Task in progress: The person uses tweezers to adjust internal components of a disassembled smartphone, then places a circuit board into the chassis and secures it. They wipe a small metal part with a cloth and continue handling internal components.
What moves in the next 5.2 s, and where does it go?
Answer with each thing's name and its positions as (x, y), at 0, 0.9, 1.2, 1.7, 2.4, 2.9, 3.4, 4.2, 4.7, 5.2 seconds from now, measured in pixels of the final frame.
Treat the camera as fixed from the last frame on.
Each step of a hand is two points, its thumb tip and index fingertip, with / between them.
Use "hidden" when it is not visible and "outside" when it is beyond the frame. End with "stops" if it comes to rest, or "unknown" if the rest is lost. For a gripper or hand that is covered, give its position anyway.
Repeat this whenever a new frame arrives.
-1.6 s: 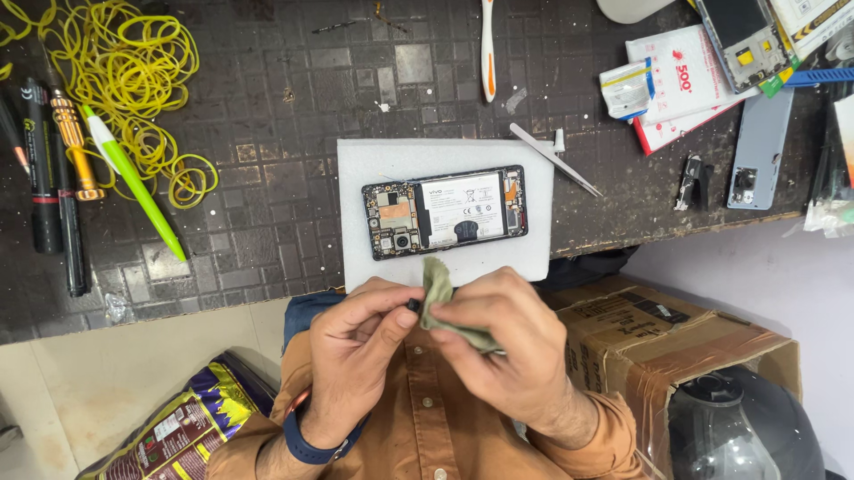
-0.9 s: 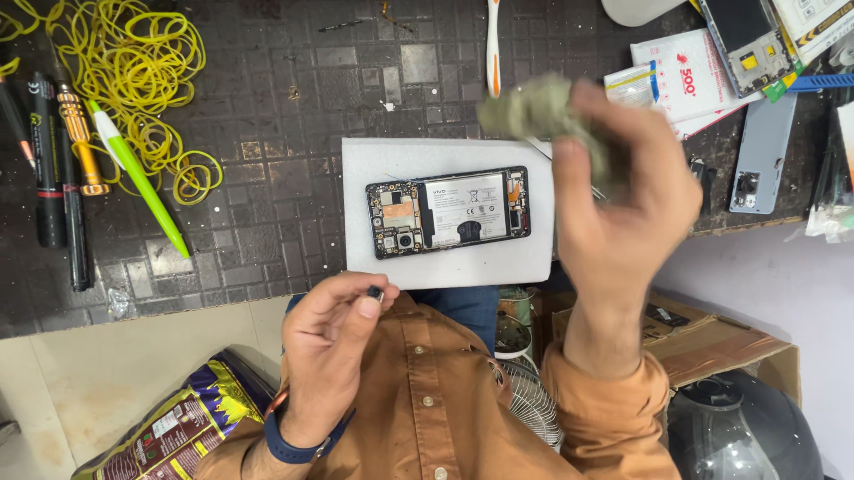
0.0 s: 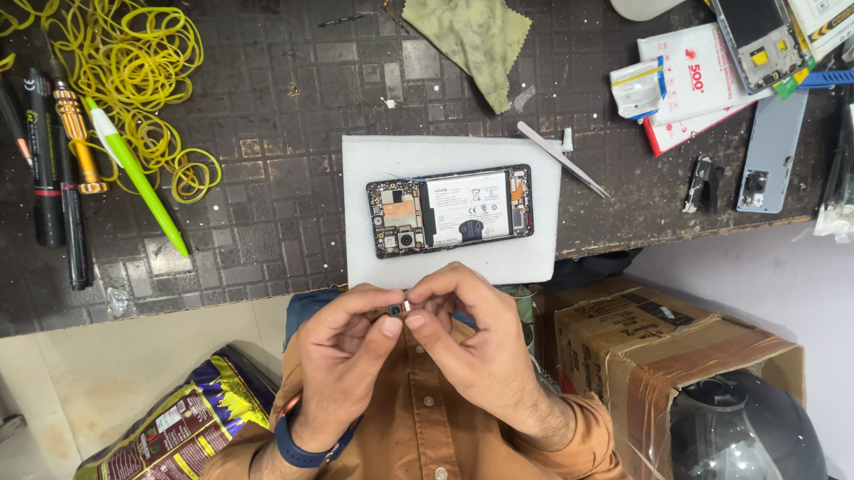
small black camera module: (396, 309) (385, 240) (385, 240) (385, 241) (386, 240) (387, 243) hidden hidden (390, 242) (390, 242)
left hand: (397, 322)/(400, 296) (374, 262)/(369, 243) (375, 261)/(372, 242) (373, 263)/(372, 239) (373, 263)/(374, 242) (375, 262)/(374, 245) (374, 263)/(372, 243) (373, 264)/(371, 251) (377, 265)/(375, 255) (375, 267)/(371, 258)
right hand: (413, 315)/(417, 298) (397, 241)/(396, 230) (394, 240)/(394, 228) (399, 237)/(388, 224) (409, 236)/(395, 225) (420, 246)/(390, 229) (419, 254)/(390, 228) (421, 244)/(387, 238) (532, 233)/(528, 218) (797, 209)/(801, 191)

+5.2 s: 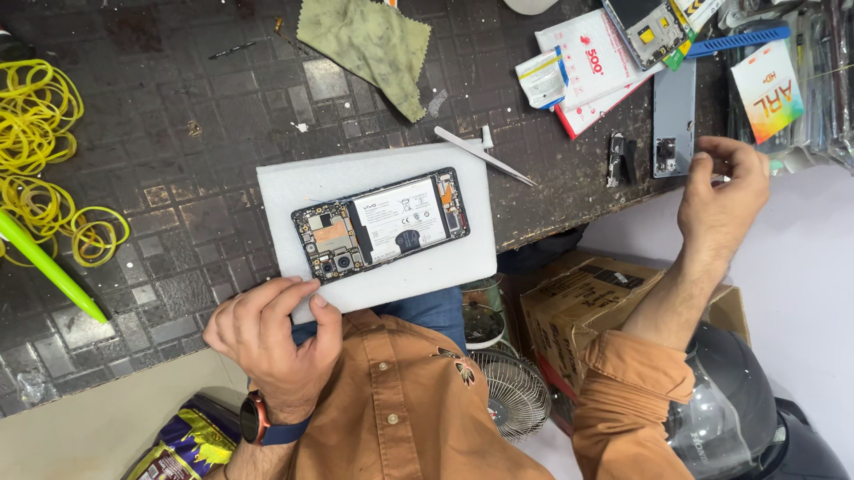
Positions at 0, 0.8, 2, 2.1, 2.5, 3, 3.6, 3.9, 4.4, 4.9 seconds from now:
silver-edged square camera module: (666, 149) hidden (448, 295) (434, 303) (408, 316) (402, 317) (392, 320) (377, 338) (373, 350) (375, 354)
left hand: (317, 292)/(309, 285) (318, 294)/(309, 284) (405, 337)/(379, 284) (414, 337)/(395, 290) (401, 325)/(388, 303) (401, 325)/(389, 306) (392, 329)/(385, 309) (378, 346)/(369, 328) (377, 359)/(366, 340) (377, 359)/(365, 343)
right hand: (704, 163)/(705, 146) (675, 154)/(675, 150) (457, 285)/(452, 293) (440, 292)/(437, 302) (422, 305)/(409, 315) (415, 325)/(406, 317) (406, 328)/(399, 325) (390, 340)/(384, 338) (386, 352)/(384, 350) (386, 352)/(382, 351)

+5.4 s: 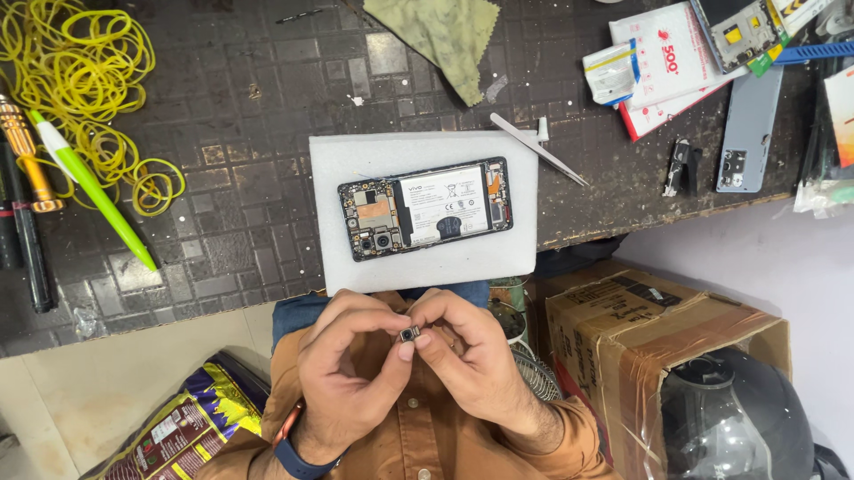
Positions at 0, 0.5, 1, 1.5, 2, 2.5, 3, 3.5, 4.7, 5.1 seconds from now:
silver-edged square camera module: (408, 333) (400, 324) (394, 322) (394, 322) (392, 322) (394, 323) (394, 319) (383, 317) (370, 317) (356, 311)
left hand: (409, 338)/(400, 319) (401, 331)/(392, 310) (395, 330)/(385, 309) (395, 330)/(385, 310) (392, 331)/(380, 312) (393, 329)/(384, 316) (392, 327)/(384, 307) (385, 325)/(378, 304) (372, 326)/(361, 305) (359, 320)/(348, 300)
right hand: (419, 335)/(415, 331) (412, 327)/(410, 322) (408, 315)/(416, 300) (406, 312)/(417, 310) (402, 320)/(418, 303) (406, 322)/(411, 311) (406, 321)/(411, 312) (576, 264)/(584, 259) (796, 154)/(803, 143) (812, 150)/(800, 149)

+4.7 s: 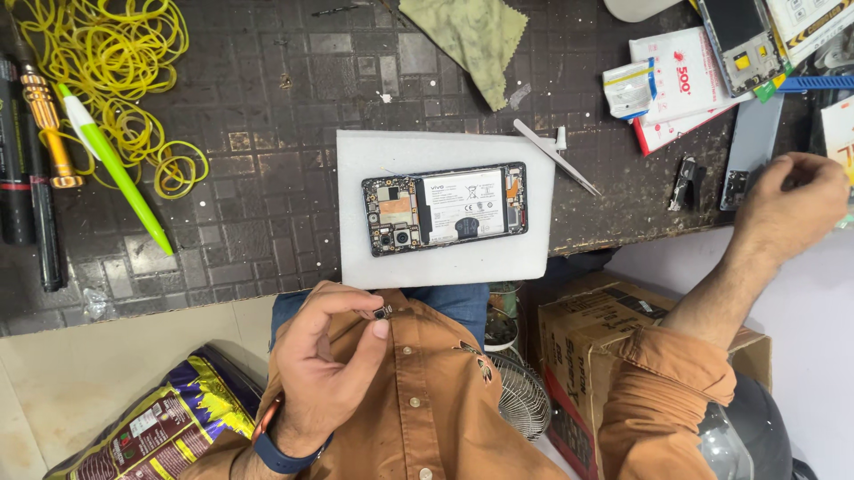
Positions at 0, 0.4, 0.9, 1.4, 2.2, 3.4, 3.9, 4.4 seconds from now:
silver-edged square camera module: (380, 313) (366, 307) (371, 308) (366, 299) (374, 291) (379, 273) (383, 227) hidden
tiny dark phone component: hidden (775, 170) (634, 194) (591, 190) (528, 183) stops
left hand: (381, 322)/(373, 300) (368, 316)/(359, 295) (371, 316)/(363, 296) (366, 308)/(359, 288) (375, 303)/(366, 279) (374, 302)/(363, 269) (369, 286)/(347, 263) (354, 270)/(332, 249)
right hand: (782, 178)/(788, 168) (802, 174)/(791, 173) (646, 190)/(635, 191) (544, 196)/(551, 189) (430, 289)/(449, 275) (393, 277)/(399, 269) (385, 234)/(395, 229) (374, 227)/(398, 229)

